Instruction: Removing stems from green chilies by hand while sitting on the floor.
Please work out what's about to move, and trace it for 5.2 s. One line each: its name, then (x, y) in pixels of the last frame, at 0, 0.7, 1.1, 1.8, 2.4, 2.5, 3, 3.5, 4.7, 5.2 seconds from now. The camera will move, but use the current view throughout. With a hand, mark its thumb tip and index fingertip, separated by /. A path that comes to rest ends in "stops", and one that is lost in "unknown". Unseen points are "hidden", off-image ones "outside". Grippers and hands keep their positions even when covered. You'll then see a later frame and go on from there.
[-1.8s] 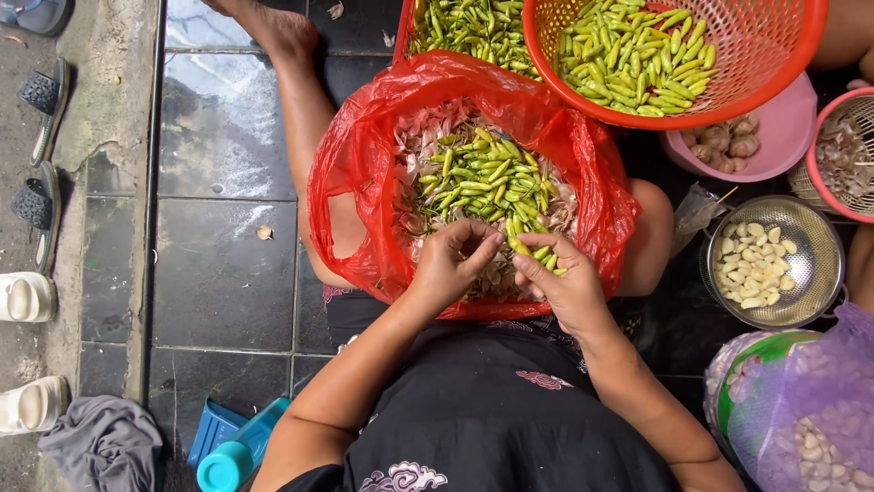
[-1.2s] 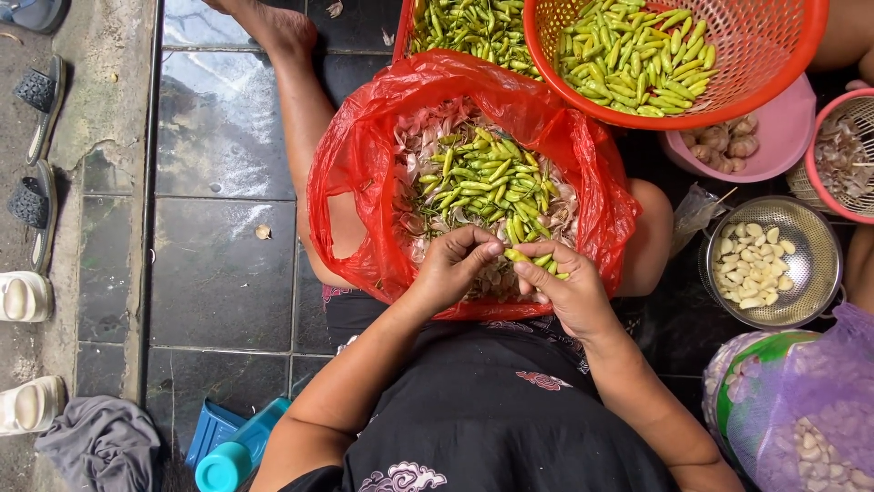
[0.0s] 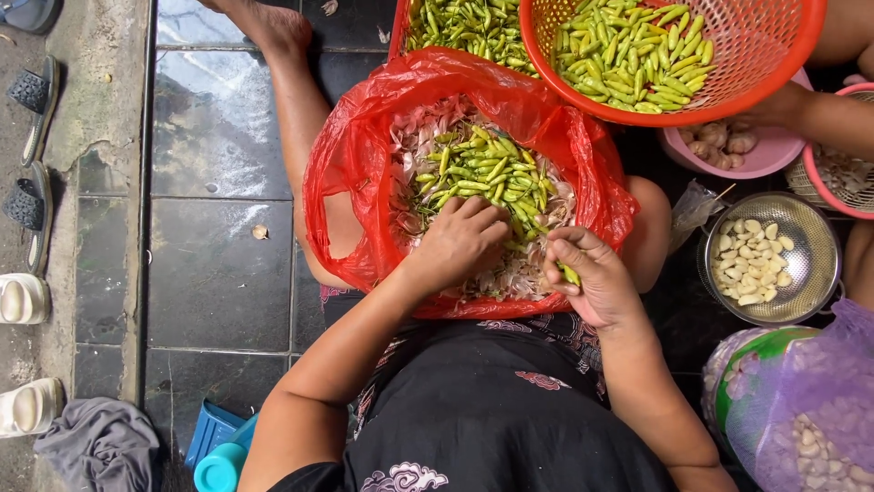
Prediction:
handful of green chilies: (569, 272) (543, 275) (542, 283) (609, 258) (558, 278) (542, 284) (541, 287) (565, 263) (534, 283) (534, 286)
left hand: (497, 242)/(499, 233) (493, 257)/(494, 257) (493, 268)/(495, 273) (512, 257)/(513, 240) (502, 248)/(496, 254) (497, 251)/(495, 259) (501, 266)/(502, 268) (468, 207)/(461, 192) (494, 262)/(493, 265) (491, 268)/(492, 271)
right hand: (560, 246)/(551, 237) (524, 255)/(520, 243) (528, 259)/(518, 249) (617, 223)/(602, 228) (546, 242)/(541, 231) (530, 247)/(523, 232) (533, 251)/(521, 252) (571, 237)/(558, 234) (526, 249)/(515, 247) (526, 255)/(513, 252)

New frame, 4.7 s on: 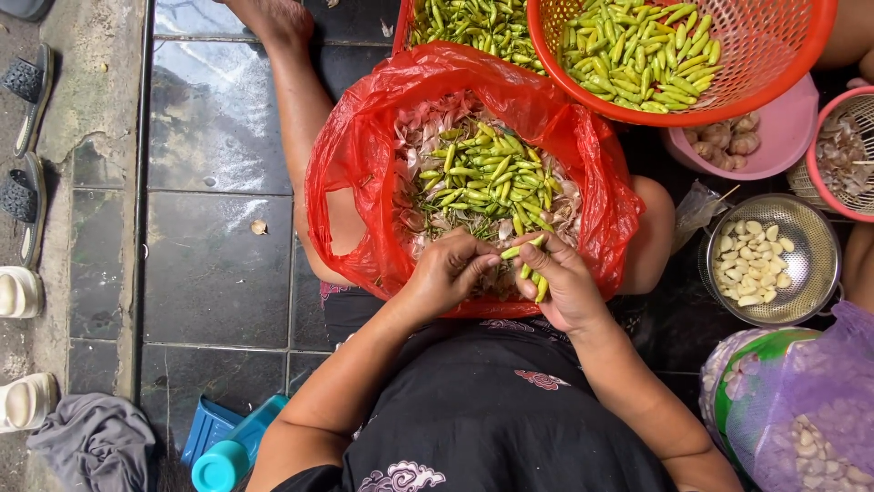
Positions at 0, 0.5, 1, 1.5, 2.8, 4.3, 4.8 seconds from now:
handful of green chilies: (535, 280) (535, 283) (618, 147) hidden hidden hidden hidden
green chili: hidden hidden hidden hidden (494, 256) (499, 256) (531, 256)
left hand: (496, 259)/(494, 262) (494, 266)/(494, 269) (488, 278)/(480, 271) (438, 224)/(436, 204) (483, 265)/(482, 263) (489, 262)/(489, 261) (477, 261)/(477, 242)
right hand: (528, 247)/(517, 244) (527, 252)/(514, 249) (634, 111)/(616, 121) (711, 52)/(700, 51) (506, 250)/(496, 245) (506, 251)/(500, 249) (535, 229)/(524, 234)

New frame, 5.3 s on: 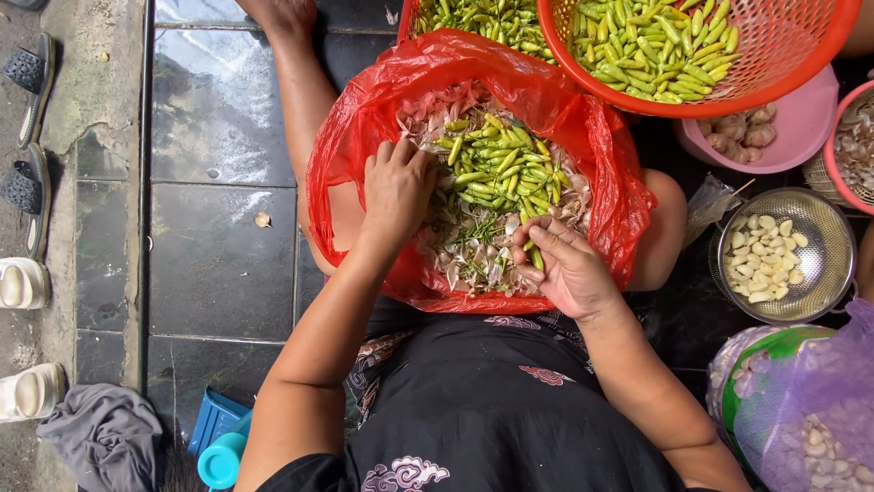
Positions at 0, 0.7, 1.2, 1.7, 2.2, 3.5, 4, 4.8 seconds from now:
handful of green chilies: hidden hidden (535, 253) (517, 247) (520, 267) (519, 251) (528, 252) (543, 253)
green chili: hidden hidden hidden (480, 236) (499, 252) hidden hidden hidden
left hand: (434, 172)/(427, 162) (473, 219)/(481, 214) (453, 219)/(437, 214) (470, 245)/(464, 241) (485, 260)/(484, 258) (484, 238)/(476, 238) (481, 248)/(477, 256) (474, 219)/(469, 221)
right hand: (537, 231)/(528, 228) (507, 241)/(494, 237) (543, 227)/(528, 226) (496, 244)/(494, 228) (511, 238)/(501, 242) (502, 250)/(500, 242) (503, 253)/(500, 247) (542, 227)/(533, 229)

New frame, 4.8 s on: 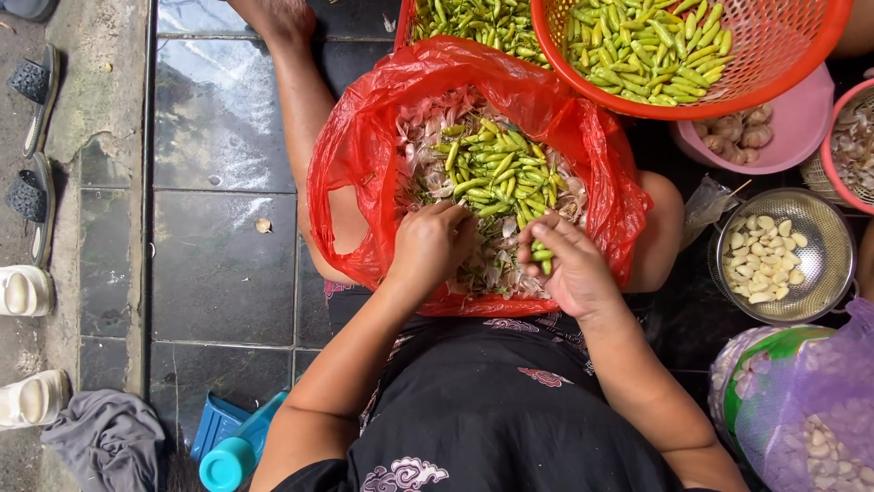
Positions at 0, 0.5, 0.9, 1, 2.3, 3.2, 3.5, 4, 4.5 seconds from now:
handful of green chilies: (542, 256) (530, 254) (524, 275) (523, 265) (522, 271) (536, 258) (522, 264) (528, 263) (550, 264)
left hand: (472, 221)/(467, 224) (484, 253)/(481, 248) (479, 258)/(480, 253) (479, 263)/(478, 250) (484, 259)/(483, 260) (468, 235)/(465, 227) (486, 257)/(479, 254) (482, 269)/(482, 256) (471, 189)/(470, 190)
right hand: (541, 229)/(532, 231) (501, 247)/(498, 239) (509, 248)/(501, 244) (520, 242)/(510, 239) (509, 243)/(502, 239) (529, 238)/(523, 231) (510, 244)/(507, 237) (528, 240)/(517, 242) (558, 220)/(549, 250)

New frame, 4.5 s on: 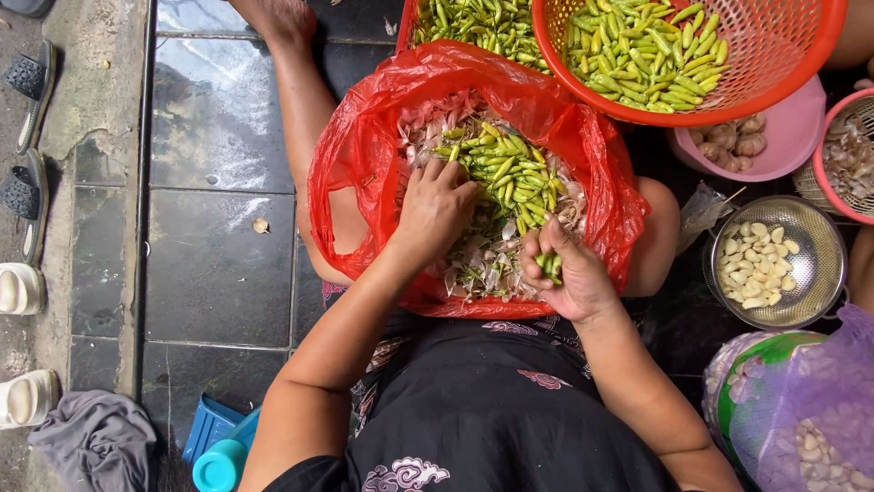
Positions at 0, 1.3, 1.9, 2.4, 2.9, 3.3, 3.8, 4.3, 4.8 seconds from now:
handful of green chilies: (550, 267) (537, 268) (517, 265) (543, 258) (538, 254) (526, 261) (534, 266) (528, 273) (529, 273)
left hand: (473, 192)/(471, 193) (455, 209)/(449, 203) (482, 250)/(479, 246) (459, 190)/(457, 192) (454, 198)/(448, 187) (473, 203)/(470, 197) (461, 217)/(454, 212) (486, 247)/(487, 254) (499, 263)/(483, 267)
right hand: (558, 223)/(549, 253) (528, 237)/(521, 236) (504, 244)/(498, 236) (544, 235)/(535, 232) (540, 226)/(524, 233) (529, 227)/(508, 237) (533, 229)/(510, 242) (515, 239)/(506, 234) (524, 236)/(514, 244)

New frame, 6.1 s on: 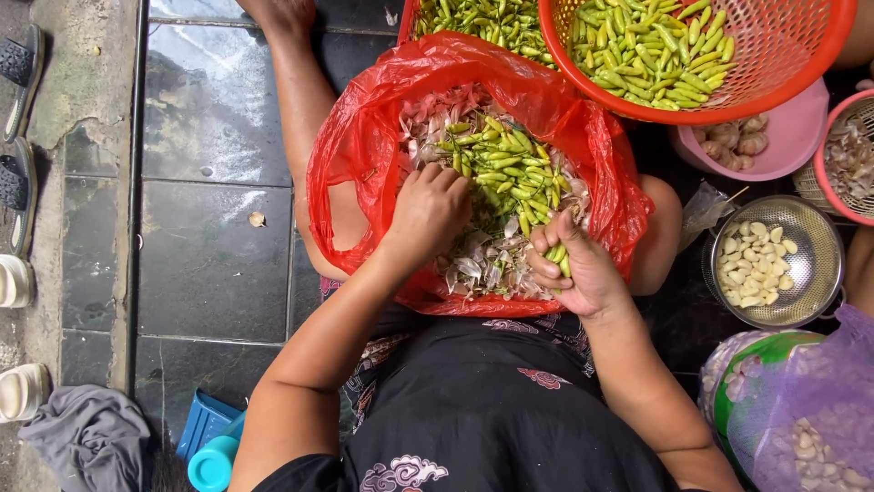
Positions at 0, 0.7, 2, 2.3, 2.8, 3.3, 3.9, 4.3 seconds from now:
green chili: hidden hidden (539, 217) (558, 233) (523, 256) (523, 254) (565, 234) (562, 236)
green chili: hidden hidden hidden hidden (500, 233) (507, 236) (558, 221) (555, 227)
left hand: (464, 195)/(461, 188) (445, 191)/(457, 190) (473, 250)/(474, 236) (482, 210)/(473, 197) (488, 237)/(486, 239) (491, 244)/(490, 246) (484, 211)/(486, 210) (482, 211)/(477, 201)
right hand: (568, 211)/(557, 245) (730, 45)/(705, 26) (550, 219)/(540, 210) (584, 199)/(558, 213) (511, 225)/(505, 215) (521, 222)/(506, 227) (576, 201)/(564, 204) (568, 204)/(557, 208)

